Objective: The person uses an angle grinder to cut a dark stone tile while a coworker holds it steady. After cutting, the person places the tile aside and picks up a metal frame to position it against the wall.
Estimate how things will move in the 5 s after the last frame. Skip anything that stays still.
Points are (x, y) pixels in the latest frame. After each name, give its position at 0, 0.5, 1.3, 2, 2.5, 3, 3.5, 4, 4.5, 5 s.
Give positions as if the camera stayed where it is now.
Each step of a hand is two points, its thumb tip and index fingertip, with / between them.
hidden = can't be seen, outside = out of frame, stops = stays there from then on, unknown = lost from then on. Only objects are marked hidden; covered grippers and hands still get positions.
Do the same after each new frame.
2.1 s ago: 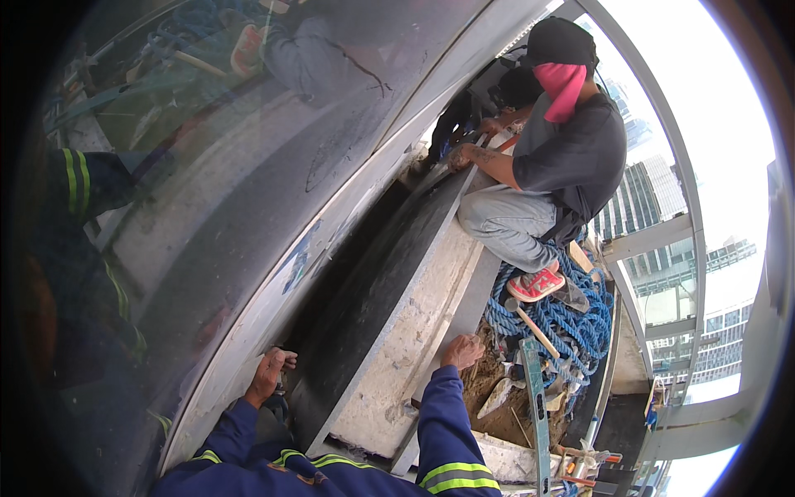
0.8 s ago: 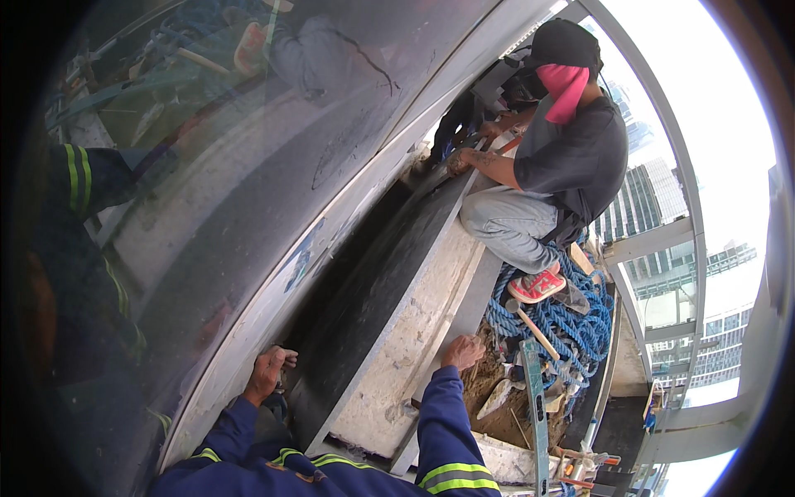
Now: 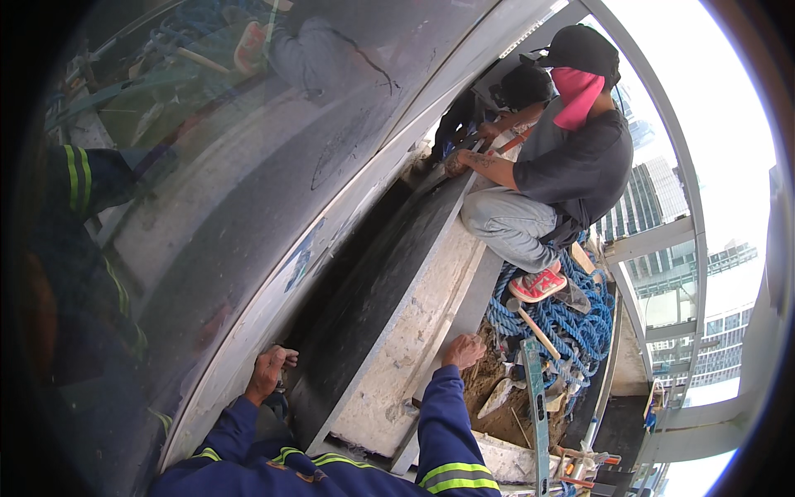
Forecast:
right hand: (472, 335)/(470, 338) (470, 336)/(470, 338) (471, 336)/(471, 338) (472, 335)/(471, 338) (473, 335)/(471, 338) (472, 336)/(470, 338) (472, 336)/(470, 338) (470, 335)/(471, 337) (462, 327)/(463, 329) (496, 366)/(502, 363)

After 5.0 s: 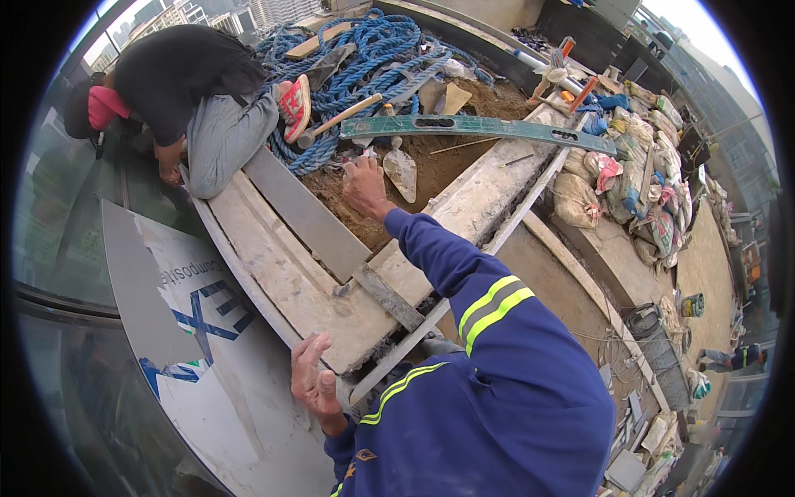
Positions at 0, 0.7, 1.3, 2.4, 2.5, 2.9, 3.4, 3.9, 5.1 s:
left hand: (326, 370)/(320, 336) (413, 317)/(399, 294) (470, 304)/(464, 291) (286, 429)/(270, 422) (290, 430)/(272, 424) (313, 438)/(291, 421) (305, 449)/(283, 430) (302, 454)/(282, 434) (449, 442)/(454, 403)
right hand: (349, 177)/(350, 168) (566, 286)/(568, 288) (498, 337)/(497, 332) (537, 187)/(538, 175) (534, 186)/(535, 174) (494, 183)/(494, 165) (245, 240)/(222, 216) (212, 301)/(184, 265) (560, 265)/(568, 255)

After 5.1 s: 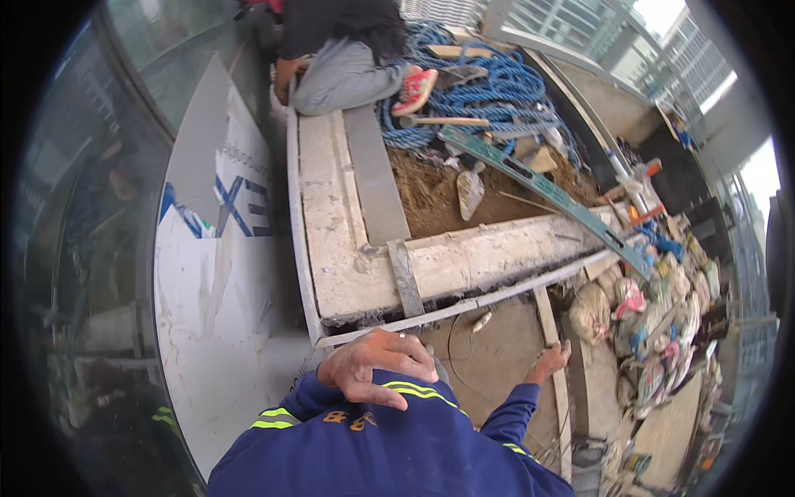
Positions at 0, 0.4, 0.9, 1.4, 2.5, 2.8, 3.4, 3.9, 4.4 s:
corded angle grinder: hidden (496, 433) (496, 433) (496, 433) (498, 431) (504, 418) (546, 390) (552, 351) (536, 344)
left hand: (403, 409)/(429, 376) (495, 369)/(506, 348) (486, 376)/(486, 371) (466, 363)/(458, 359) (409, 349)/(401, 354) (430, 366)/(419, 361) (482, 385)/(481, 382) (480, 327)/(475, 319) (412, 135)/(378, 116)
right hand: (557, 345)/(568, 342) (496, 410)/(502, 413) (449, 433)/(451, 438) (455, 444)/(456, 452) (483, 430)/(476, 436) (482, 422)/(479, 426) (527, 393)/(533, 392) (530, 359)/(541, 347) (518, 355)/(532, 341)

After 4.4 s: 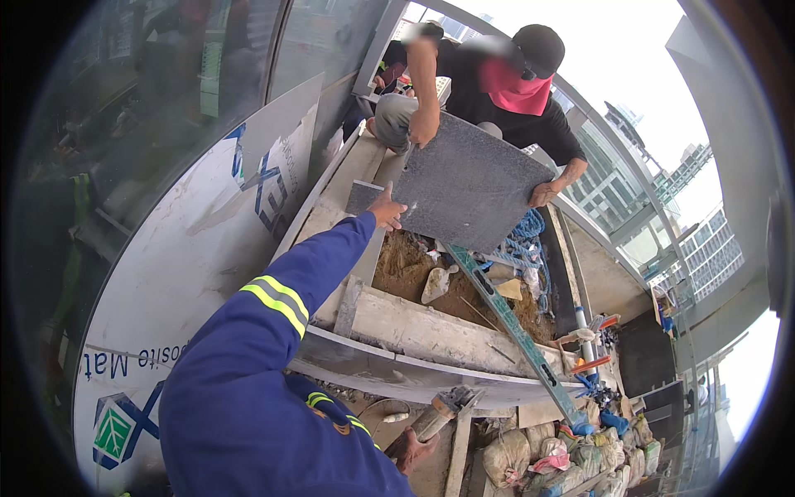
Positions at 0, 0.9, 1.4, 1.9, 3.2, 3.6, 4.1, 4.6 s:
corded angle grinder: (431, 422) (407, 225) (391, 223) (419, 211) stops
left hand: (406, 210)/(390, 185) (418, 228)/(423, 228) (393, 210)/(394, 212) (420, 195)/(423, 199) stops
right hand: (410, 429)/(429, 426) (417, 261)/(439, 232) (445, 249)/(444, 217) (475, 226)/(475, 211) (469, 226)/(470, 210) (464, 228)/(465, 210) stops

